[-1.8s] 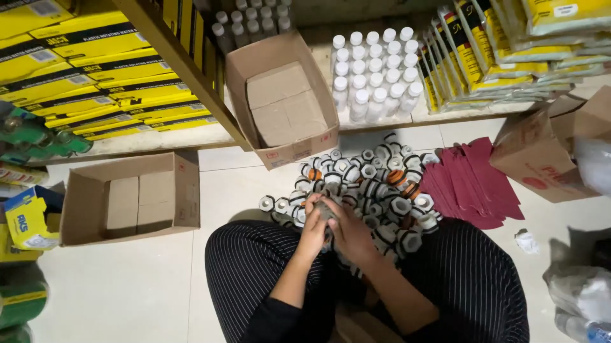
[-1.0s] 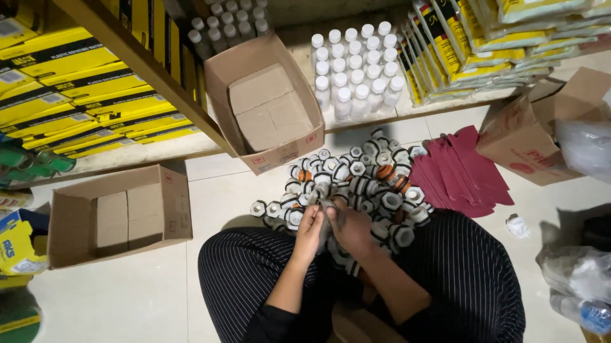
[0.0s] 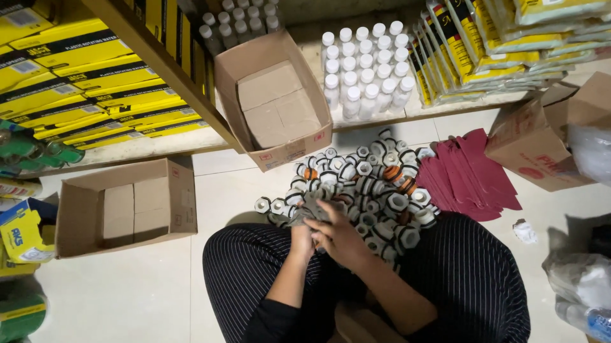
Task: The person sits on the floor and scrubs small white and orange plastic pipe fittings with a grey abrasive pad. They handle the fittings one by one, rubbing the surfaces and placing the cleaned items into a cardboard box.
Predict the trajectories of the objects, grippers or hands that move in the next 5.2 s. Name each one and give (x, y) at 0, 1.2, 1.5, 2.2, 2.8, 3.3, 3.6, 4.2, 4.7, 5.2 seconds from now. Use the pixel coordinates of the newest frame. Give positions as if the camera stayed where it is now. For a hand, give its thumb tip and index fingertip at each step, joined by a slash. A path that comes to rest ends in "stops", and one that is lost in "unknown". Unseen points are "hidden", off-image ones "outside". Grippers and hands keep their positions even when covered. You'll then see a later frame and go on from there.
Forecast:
grey abrasive pad: (311, 212) (319, 219) (325, 220) (342, 200) (350, 189) (346, 207) (358, 203) (359, 200) (355, 204) (355, 205)
left hand: (313, 208)/(320, 215) (313, 209)/(315, 202) (322, 214)/(317, 194) (321, 207)/(323, 200) (335, 215)/(331, 213) (339, 223)/(338, 222) (343, 226)/(341, 221) (347, 225)/(340, 224) (347, 226)/(342, 221) (340, 222)/(338, 221)
right hand: (315, 233)/(304, 220) (339, 224)/(321, 202) (342, 221)/(330, 206) (336, 200)/(341, 195) (343, 197)/(356, 196) (351, 198)/(350, 223) (362, 188)/(361, 215) (360, 182)/(362, 192) (342, 189)/(355, 202) (348, 194)/(345, 205)

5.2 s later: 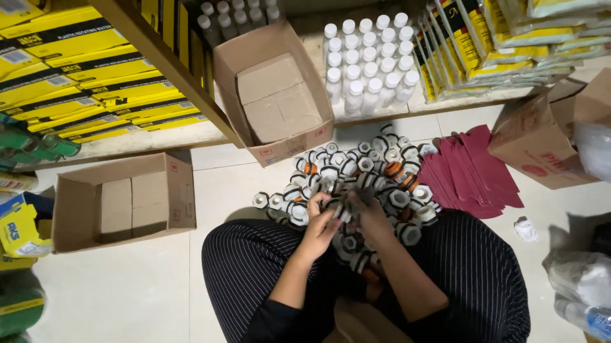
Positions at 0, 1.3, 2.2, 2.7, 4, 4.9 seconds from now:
grey abrasive pad: (356, 203) (363, 196) (346, 200) (353, 199) (339, 204) (347, 202)
small white pipe fitting: (337, 208) (303, 150) (290, 70) stops
white pipe fitting with black rings: (260, 200) (260, 200) (276, 195) (312, 204) (322, 206) (327, 210)
left hand: (341, 220)/(339, 219) (314, 158)/(303, 159) (283, 202)/(276, 194) (308, 195)/(308, 194) (315, 209)/(320, 201) (331, 219)/(324, 206)
right hand: (349, 192)/(346, 202) (352, 191)/(358, 193) (327, 191)/(342, 195) (355, 185)/(366, 192) (327, 214)/(328, 218) (338, 209)/(341, 213)

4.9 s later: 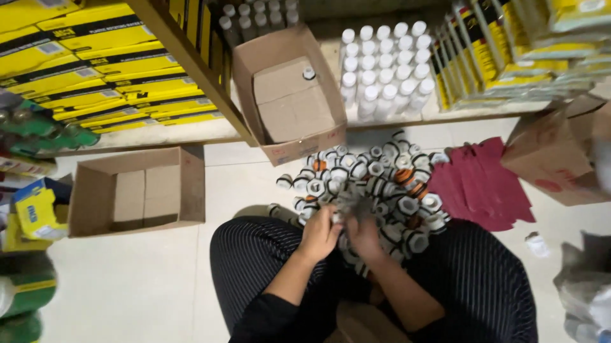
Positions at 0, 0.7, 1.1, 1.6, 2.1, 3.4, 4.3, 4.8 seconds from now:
left hand: (341, 223)/(335, 210) (330, 211)/(337, 204) (329, 213)/(337, 208) (311, 203)/(330, 196) (331, 211)/(338, 205) (327, 214)/(333, 204) (320, 212)/(333, 205) (324, 206)/(331, 200)
right hand: (348, 214)/(350, 218) (343, 203)/(351, 219) (339, 214)/(356, 231) (345, 200)/(367, 203) (342, 197)/(354, 213) (363, 197)/(363, 205) (333, 209)/(338, 224) (340, 209)/(332, 230)

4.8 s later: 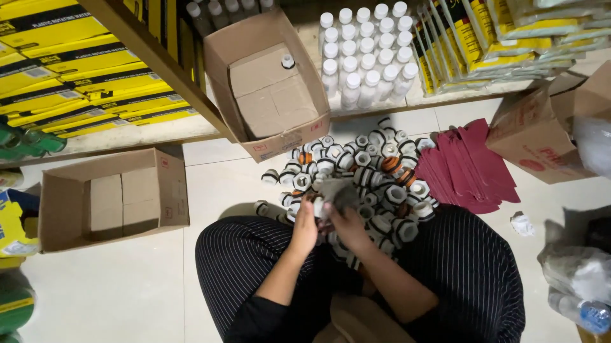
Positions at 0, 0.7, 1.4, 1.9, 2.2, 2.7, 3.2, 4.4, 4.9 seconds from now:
grey abrasive pad: (339, 195) (330, 202) (341, 196) (340, 201) (344, 201) (361, 193) (372, 179) (350, 203) (363, 224)
white pipe fitting with black rings: (319, 206) (315, 208) (324, 203) (328, 209) (348, 221) (266, 108) (270, 84) stops
large white pipe fitting: hidden hidden hidden hidden hidden hidden (326, 194) (328, 210) (337, 241)
left hand: (310, 201)/(317, 193) (306, 196)/(317, 203) (317, 204)/(321, 193) (338, 222)/(328, 202) (348, 235)/(347, 214) (293, 131)/(281, 98) (329, 207)/(334, 182) (341, 218)/(329, 199) (354, 264)/(335, 226)
right hand: (327, 202)/(320, 224) (323, 199)/(336, 201) (332, 192)/(335, 203) (332, 194)/(346, 203) (331, 187)/(328, 203) (364, 177)/(356, 180) (377, 177)/(371, 185) (345, 210)/(343, 202) (345, 221)/(342, 253)

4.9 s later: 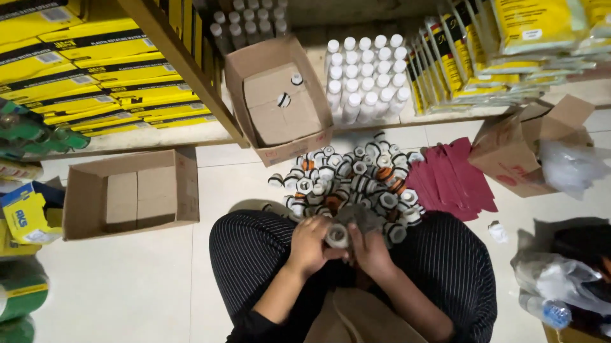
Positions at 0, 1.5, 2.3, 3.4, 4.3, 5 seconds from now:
grey abrasive pad: (359, 221) (356, 219) (356, 205) hidden (337, 222) (337, 209)
large white pipe fitting: (336, 235) (331, 211) (328, 219) (316, 233) (312, 224) (314, 214)
left hand: (350, 255)/(334, 223) (328, 219)/(332, 199) (314, 198)/(323, 207) (279, 239)/(333, 219) (314, 231)/(320, 208) (318, 224)/(319, 204)
right hand: (344, 218)/(341, 245) (341, 235)/(341, 217) (350, 211)/(346, 202) unknown

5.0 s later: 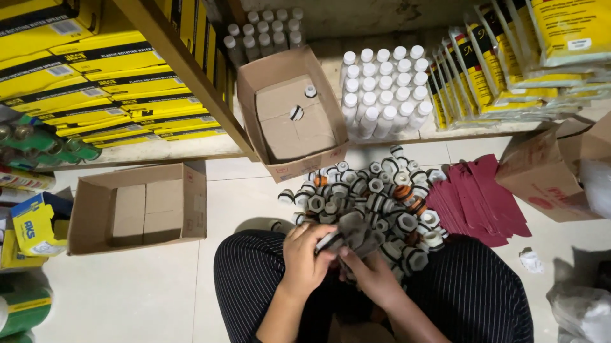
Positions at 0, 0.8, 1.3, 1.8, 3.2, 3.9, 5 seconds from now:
large white pipe fitting: (329, 242) (336, 246) (338, 245) (340, 245) (358, 253) (347, 262) (335, 245)
left hand: (334, 255)/(335, 231) (331, 261)/(342, 231) (343, 257)/(340, 227) (351, 258)/(346, 225) (358, 271)/(349, 254) (335, 267)/(332, 247) (316, 228)/(330, 225)
right hand: (343, 248)/(339, 260) (358, 255)/(357, 258) (345, 256)/(353, 232) (353, 250)/(353, 247) (359, 229)/(350, 218) (374, 231)/(365, 227) (350, 257)/(349, 243)

